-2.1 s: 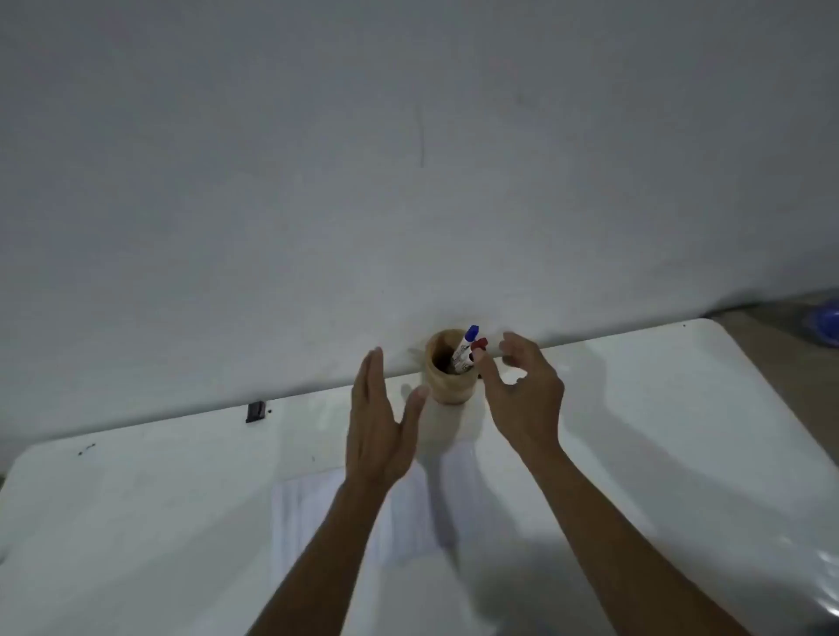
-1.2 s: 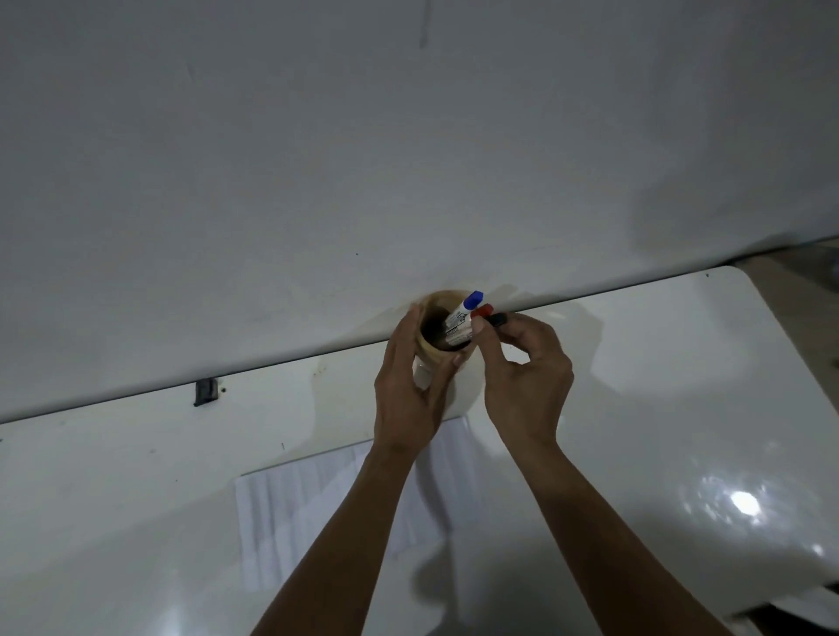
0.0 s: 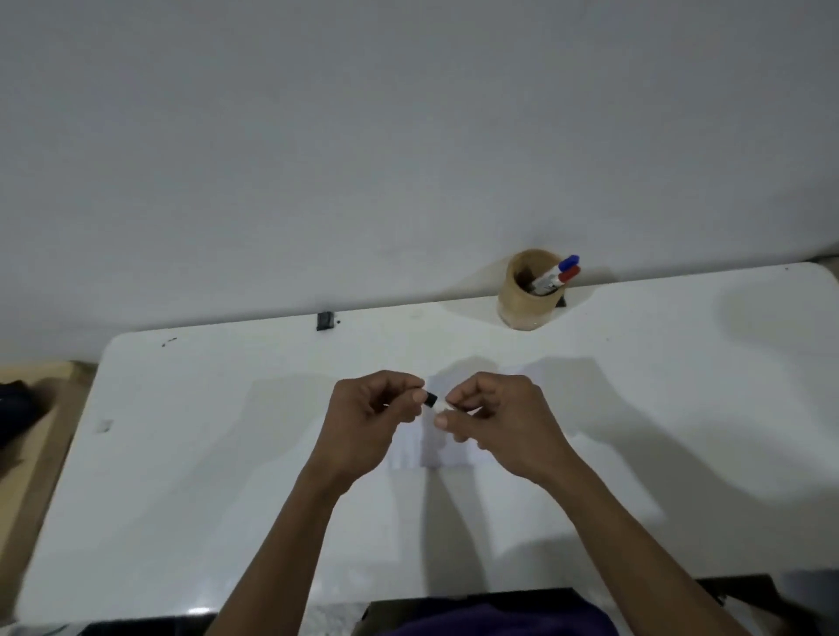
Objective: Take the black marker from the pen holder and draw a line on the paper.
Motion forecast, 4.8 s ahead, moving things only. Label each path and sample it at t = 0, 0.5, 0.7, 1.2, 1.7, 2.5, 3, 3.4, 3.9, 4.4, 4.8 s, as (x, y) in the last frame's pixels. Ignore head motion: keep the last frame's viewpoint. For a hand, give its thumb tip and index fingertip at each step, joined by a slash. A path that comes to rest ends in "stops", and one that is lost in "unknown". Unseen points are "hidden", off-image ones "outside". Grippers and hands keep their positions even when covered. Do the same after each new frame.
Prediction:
black marker: (446, 407) (367, 424) (375, 421) (429, 359) (438, 375) (393, 381) (392, 383) (392, 383) (393, 385) (406, 365) (414, 386)
black marker cap: (429, 399) (324, 435) (326, 442) (299, 382) (303, 376) (299, 377) (299, 377) (299, 377) (299, 377) (299, 377) (305, 380)
left hand: (417, 393)/(421, 387) (323, 445)/(325, 437) (321, 448)/(326, 452) (296, 384)/(294, 390) (302, 377)/(289, 358) (352, 452)/(344, 410) (351, 451)/(344, 411) (351, 450)/(344, 411) (350, 449)/(344, 410) (307, 420)/(293, 399) (301, 382)/(306, 370)
right hand: (437, 421)/(451, 408) (361, 423)/(369, 415) (348, 421)/(346, 428) (406, 357)/(403, 362) (409, 380)/(416, 378) (362, 389)/(373, 386) (361, 387)/(372, 385) (360, 387)/(373, 387) (360, 391)/(374, 390) (375, 370)/(385, 361) (382, 391)/(395, 378)

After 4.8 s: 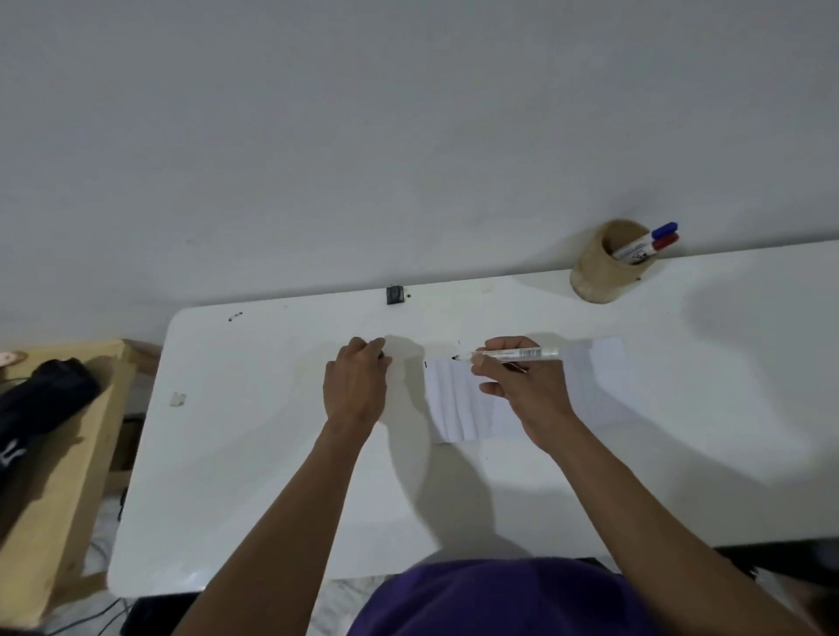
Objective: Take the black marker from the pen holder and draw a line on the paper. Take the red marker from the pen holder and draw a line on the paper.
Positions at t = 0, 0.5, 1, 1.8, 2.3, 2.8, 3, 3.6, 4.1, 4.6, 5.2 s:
black marker: (509, 355) (479, 335) (467, 360) (548, 366) (706, 257) (647, 228) (638, 233) (642, 232) (639, 241) stops
black marker cap: (381, 354) (384, 370) (396, 385) (493, 352) (738, 220) (671, 207) (662, 215) (665, 216) (660, 230) stops
red marker: (649, 250) (649, 250) (649, 250) (649, 250) (649, 250) (649, 250) (649, 250) (649, 250) (650, 250) (731, 216) (564, 352)
red marker cap: (666, 241) (666, 241) (666, 241) (666, 241) (666, 241) (666, 241) (666, 241) (666, 241) (671, 242) (786, 197) (555, 345)
left hand: (379, 356)/(380, 345) (378, 379)/(383, 373) (391, 393)/(392, 383) (487, 354)/(493, 353) (617, 294)/(587, 257) (637, 278)/(580, 234) (647, 276)/(606, 231) (653, 271)/(614, 228) (646, 273)/(614, 227) (649, 275)/(630, 222) (538, 337)/(536, 332)
right hand: (476, 361)/(486, 348) (457, 334)/(454, 339) (439, 359)/(438, 364) (550, 378)/(561, 366) (696, 255)/(751, 185) (662, 213)/(678, 197) (654, 214)/(661, 210) (664, 217)/(686, 210) (655, 239)/(662, 243) (766, 196)/(775, 199) (535, 364)/(562, 350)

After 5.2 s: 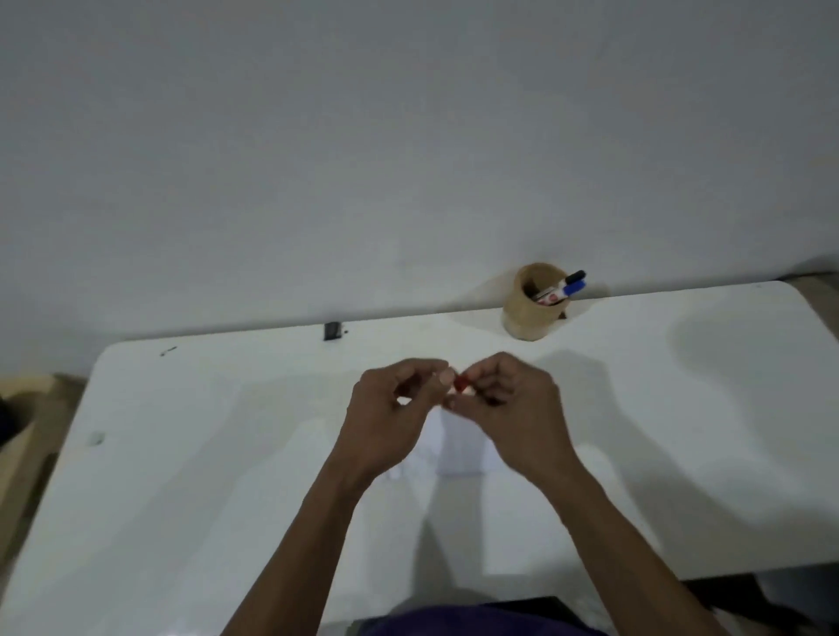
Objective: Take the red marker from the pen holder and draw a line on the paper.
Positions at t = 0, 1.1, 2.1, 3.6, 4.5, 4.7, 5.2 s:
red marker: (469, 389) (404, 403) (433, 391) (405, 386) (405, 384) (413, 374) (435, 362)
red marker cap: (460, 383) (322, 432) (316, 386) stops
left hand: (444, 376)/(447, 370) (317, 433)/(323, 449) (343, 431)/(330, 405) (365, 454)/(354, 421) (366, 454)/(355, 421) (367, 455)/(358, 422) (319, 385)/(309, 358)
right hand: (443, 401)/(467, 388) (384, 396)/(374, 406) (392, 392)/(409, 389) (366, 392)/(383, 394) (368, 395)/(384, 394) (375, 386)/(391, 378) (410, 368)/(427, 352)

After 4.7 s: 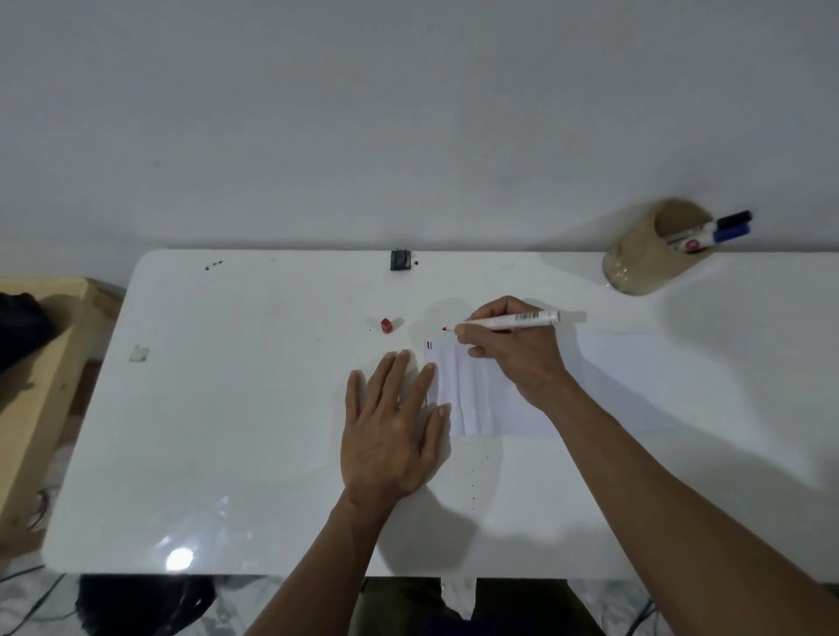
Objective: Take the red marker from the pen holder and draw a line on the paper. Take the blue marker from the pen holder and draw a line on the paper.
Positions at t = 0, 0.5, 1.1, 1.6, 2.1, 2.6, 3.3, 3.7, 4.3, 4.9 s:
red marker: (505, 323) (541, 312) (511, 299) (485, 318) (532, 335) (622, 332) (748, 202) (702, 218) (701, 225) (701, 225)
red marker cap: (387, 325) (387, 325) (403, 318) (405, 337) (451, 337) (601, 310) (808, 178) (743, 198) (728, 211) (728, 211)
blue marker: (709, 240) (709, 240) (709, 240) (709, 240) (709, 240) (709, 240) (709, 240) (709, 240) (709, 240) (742, 231)
blue marker cap: (732, 233) (732, 233) (732, 233) (732, 233) (732, 233) (732, 233) (732, 233) (732, 233) (732, 233) (789, 223)
left hand: (440, 408)/(428, 370) (390, 325)/(377, 292) (397, 328)/(405, 320) (396, 344)/(404, 331) (438, 341)/(450, 336) (607, 311)/(610, 310) (719, 265)/(673, 206) (714, 263)/(694, 203) (716, 264)/(679, 205) (709, 267)/(674, 210)
right hand: (457, 333)/(476, 325) (509, 316)/(530, 298) (498, 292)/(510, 287) (466, 314)/(479, 309) (519, 331)/(535, 326) (614, 347)/(617, 322) (788, 182)/(820, 168) (735, 191)/(745, 192) (742, 216)/(768, 222) (765, 214)/(773, 227)

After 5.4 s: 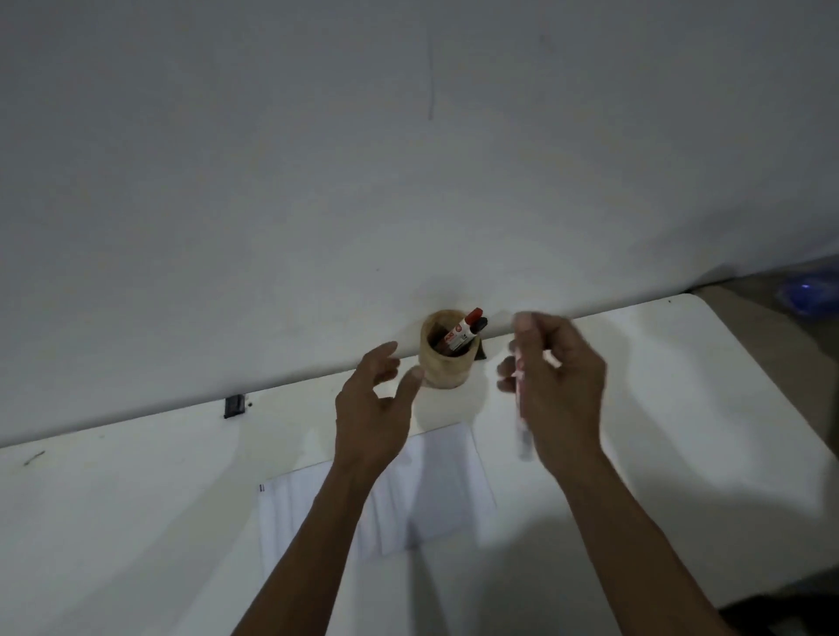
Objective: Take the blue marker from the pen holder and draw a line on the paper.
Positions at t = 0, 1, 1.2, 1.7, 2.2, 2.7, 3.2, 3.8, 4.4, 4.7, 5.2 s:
blue marker: (523, 393) (261, 547) (273, 547) (330, 484) (339, 456) (313, 466) (315, 470) (315, 470) (317, 459) (311, 448) (339, 460)
blue marker cap: (422, 390) (199, 570) (200, 542) (200, 494) (212, 478) (212, 478) (212, 478) (212, 478) (212, 478) (212, 478) (191, 499)
left hand: (417, 371)/(400, 345) (204, 577)/(210, 572) (198, 581)/(212, 588) (213, 489)/(209, 494) (209, 486)/(182, 470) (268, 551)/(262, 515) (270, 549)/(259, 509) (271, 547)/(259, 509) (267, 549)/(257, 510) (220, 539)/(219, 532) (212, 481)/(213, 491)
right hand: (518, 321)/(514, 328) (253, 541)/(259, 538) (238, 549)/(233, 562) (307, 478)/(303, 491) (301, 470)/(314, 466) (273, 485)/(285, 476) (279, 482)/(293, 482) (279, 485)/(294, 484) (277, 474)/(295, 469) (273, 458)/(279, 448) (305, 466)/(323, 449)

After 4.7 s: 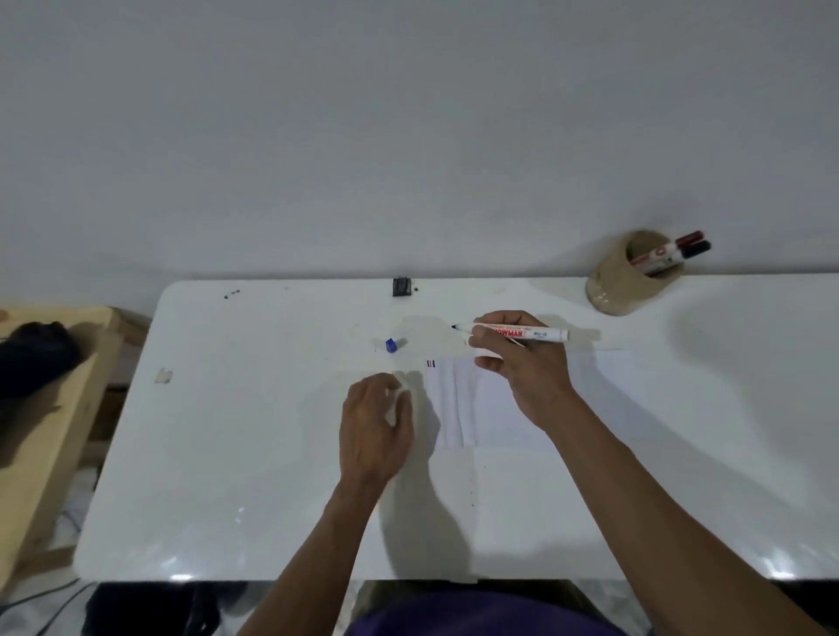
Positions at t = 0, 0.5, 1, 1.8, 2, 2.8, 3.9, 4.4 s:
blue marker: (514, 332) (540, 348) (501, 343) (475, 389) (485, 391) (671, 318) (665, 246) (665, 244)
blue marker cap: (391, 345) (391, 353) (391, 365) (401, 404) (412, 401) (661, 300) (690, 231) (693, 229)
left hand: (402, 395)/(399, 389) (390, 348)/(387, 357) (394, 372)/(396, 368) (409, 412)/(409, 402) (423, 406)/(426, 400) (672, 320)/(653, 302) (671, 293)/(632, 245) (667, 293)/(627, 243)
right hand: (474, 334)/(485, 324) (507, 346)/(525, 335) (477, 335)/(473, 340) (453, 376)/(444, 388) (463, 381)/(451, 392) (661, 326)/(665, 302) (677, 229)/(689, 224) (676, 228)/(695, 216)

